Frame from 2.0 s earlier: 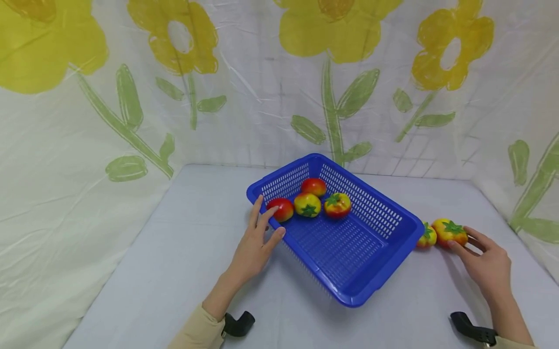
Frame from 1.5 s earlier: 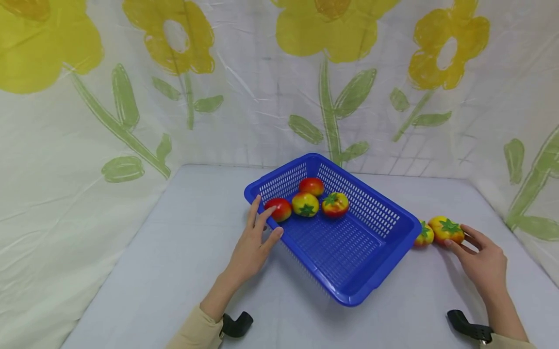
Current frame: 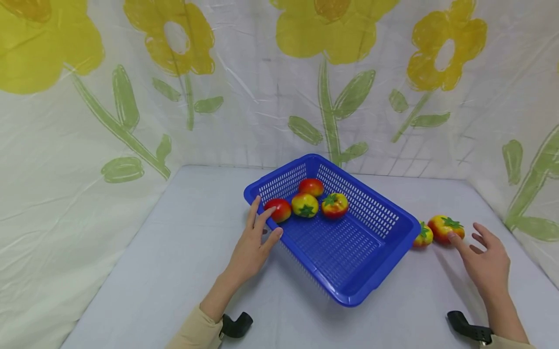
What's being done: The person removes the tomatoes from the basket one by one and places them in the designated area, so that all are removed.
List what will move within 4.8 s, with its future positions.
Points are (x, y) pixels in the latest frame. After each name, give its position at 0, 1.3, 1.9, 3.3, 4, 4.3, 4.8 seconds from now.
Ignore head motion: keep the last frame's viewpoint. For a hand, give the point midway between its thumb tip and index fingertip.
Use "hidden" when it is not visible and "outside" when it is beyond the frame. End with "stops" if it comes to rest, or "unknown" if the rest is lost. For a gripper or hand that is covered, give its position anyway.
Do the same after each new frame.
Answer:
right hand: (463, 229) (411, 180) (349, 167) (300, 188) (297, 194) (299, 195) (303, 199)

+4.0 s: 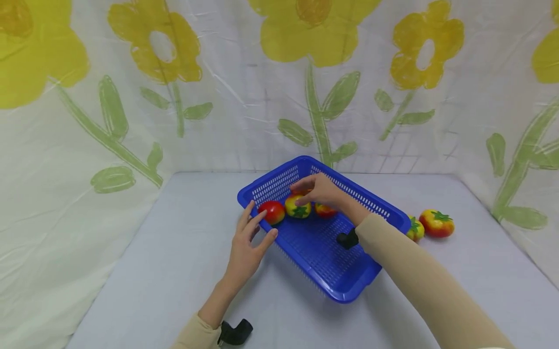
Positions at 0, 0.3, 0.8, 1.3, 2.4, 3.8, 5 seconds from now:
mostly yellow tomato: (298, 207) (298, 207) (298, 207) (299, 209) (298, 205) (297, 197) (318, 191)
right hand: (290, 196) (291, 196) (296, 201) (295, 203) (294, 199) (294, 190) (320, 184)

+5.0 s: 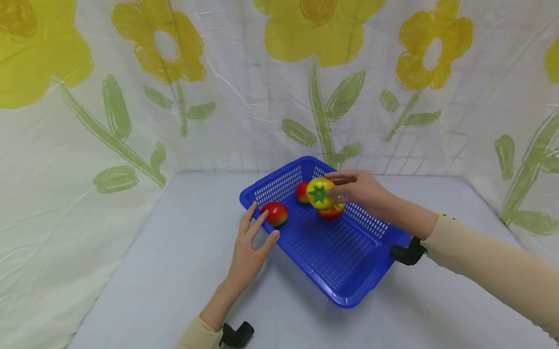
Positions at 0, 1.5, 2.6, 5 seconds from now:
mostly yellow tomato: (321, 193) (387, 202) (436, 216) hidden
right hand: (323, 185) (393, 192) (447, 208) unknown

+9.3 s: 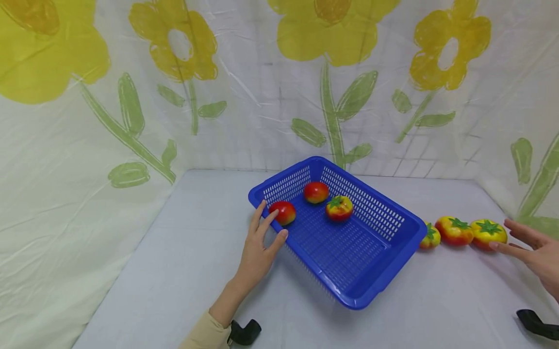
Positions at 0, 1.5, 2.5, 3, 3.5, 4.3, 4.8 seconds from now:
right hand: (500, 227) (488, 207) (359, 159) (300, 180) (282, 197) (282, 201) (280, 206)

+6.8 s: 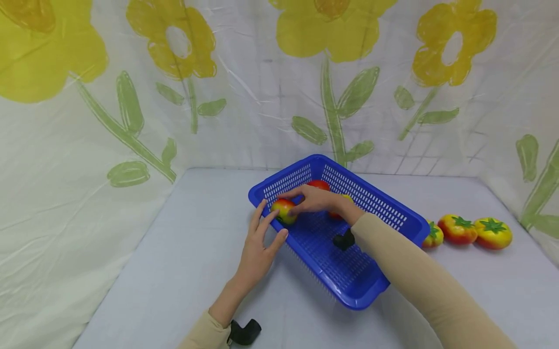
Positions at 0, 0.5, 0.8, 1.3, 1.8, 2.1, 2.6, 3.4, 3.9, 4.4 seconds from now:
red and yellow tomato: (285, 211) (288, 211) (290, 211) (293, 211) (294, 211) (295, 212) (294, 211) (295, 199) (297, 195) (298, 191)
right hand: (279, 206) (283, 206) (286, 207) (288, 208) (289, 209) (289, 210) (289, 210) (291, 198) (292, 193) (293, 190)

